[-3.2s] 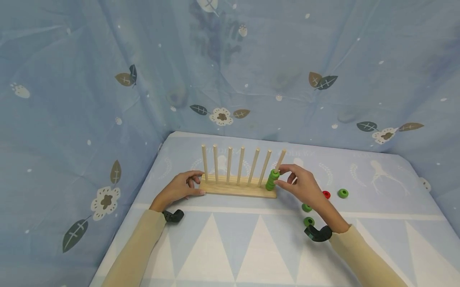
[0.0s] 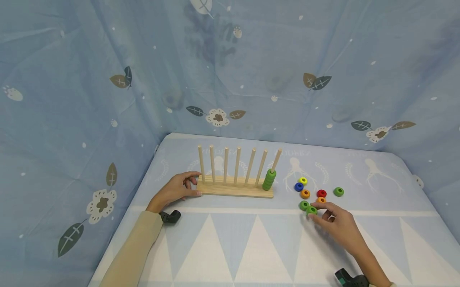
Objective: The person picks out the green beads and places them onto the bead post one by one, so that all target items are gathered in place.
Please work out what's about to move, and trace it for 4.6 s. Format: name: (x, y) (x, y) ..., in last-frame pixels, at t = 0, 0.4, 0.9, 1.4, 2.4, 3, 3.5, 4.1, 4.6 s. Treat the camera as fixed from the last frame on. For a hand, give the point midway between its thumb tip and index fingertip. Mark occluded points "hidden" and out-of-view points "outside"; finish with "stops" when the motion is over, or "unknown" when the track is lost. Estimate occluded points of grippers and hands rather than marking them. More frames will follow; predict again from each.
green wooden bead: (311, 210) (314, 205) (314, 195) (310, 185) (305, 174) (297, 167) (292, 160) (289, 152) (285, 148)
right hand: (309, 211) (311, 205) (311, 196) (307, 186) (303, 175) (295, 169) (291, 162) (287, 154) (283, 150)

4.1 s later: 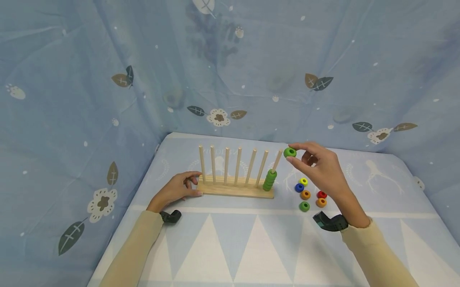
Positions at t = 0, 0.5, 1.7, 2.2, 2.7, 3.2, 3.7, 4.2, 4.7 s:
green wooden bead: (290, 152) (286, 149) (280, 151) (278, 157) (275, 165) (273, 169) stops
right hand: (288, 154) (285, 151) (278, 153) (276, 159) (272, 167) (271, 171) (271, 173) (279, 172) (297, 176)

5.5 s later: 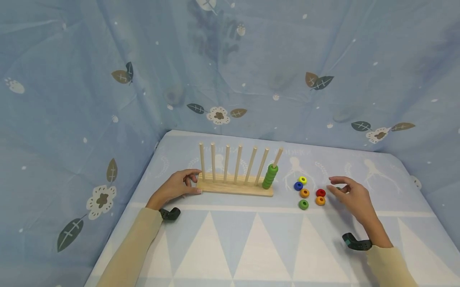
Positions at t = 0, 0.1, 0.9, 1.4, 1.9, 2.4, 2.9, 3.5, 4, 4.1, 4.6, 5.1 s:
green wooden bead: (338, 191) (338, 191) (338, 191) (338, 191) (341, 191) (343, 188) (342, 184) (339, 180) (336, 177) (335, 176) (331, 173) (328, 170)
right hand: (328, 184) (331, 185) (336, 190) (336, 191) (338, 191) (340, 188) (339, 184) (335, 179) (333, 176) (332, 176) (328, 173) (324, 170)

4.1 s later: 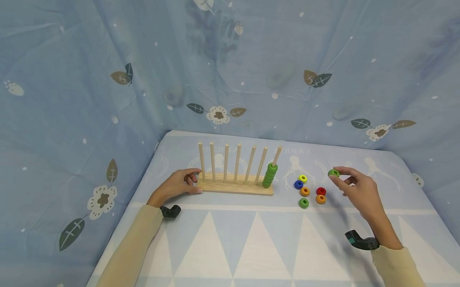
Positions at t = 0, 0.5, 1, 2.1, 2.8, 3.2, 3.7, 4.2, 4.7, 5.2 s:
green wooden bead: (333, 173) (330, 171) (326, 167) (313, 159) (300, 154) (293, 150) (287, 147) (283, 144) (281, 147) (279, 150)
right hand: (332, 174) (327, 171) (323, 168) (311, 160) (297, 154) (290, 151) (285, 148) (280, 146) (278, 148) (276, 150)

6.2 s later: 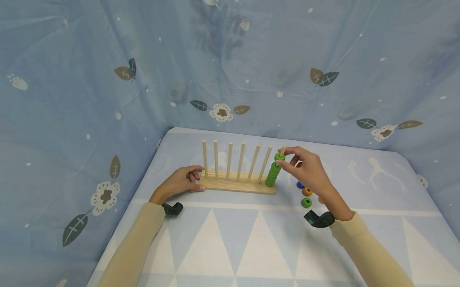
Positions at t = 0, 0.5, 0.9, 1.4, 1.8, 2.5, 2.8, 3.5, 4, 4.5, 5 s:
right hand: (277, 158) (275, 163) (274, 164) (278, 165) (285, 171) (298, 187) (302, 196) (305, 202) (305, 203) (305, 203) (306, 197)

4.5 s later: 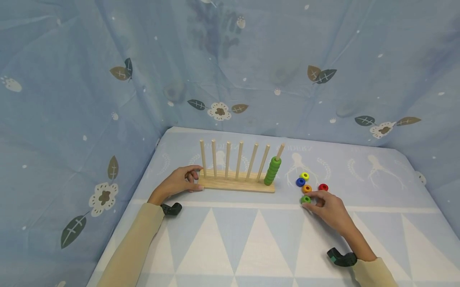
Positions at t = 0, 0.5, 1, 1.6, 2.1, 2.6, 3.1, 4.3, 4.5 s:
green wooden bead: (305, 200) (308, 195) (311, 188) (311, 181) (311, 173) (308, 168) (306, 162) (295, 150) (293, 148)
right hand: (304, 201) (305, 196) (308, 189) (308, 181) (308, 175) (305, 169) (303, 163) (294, 151) (292, 149)

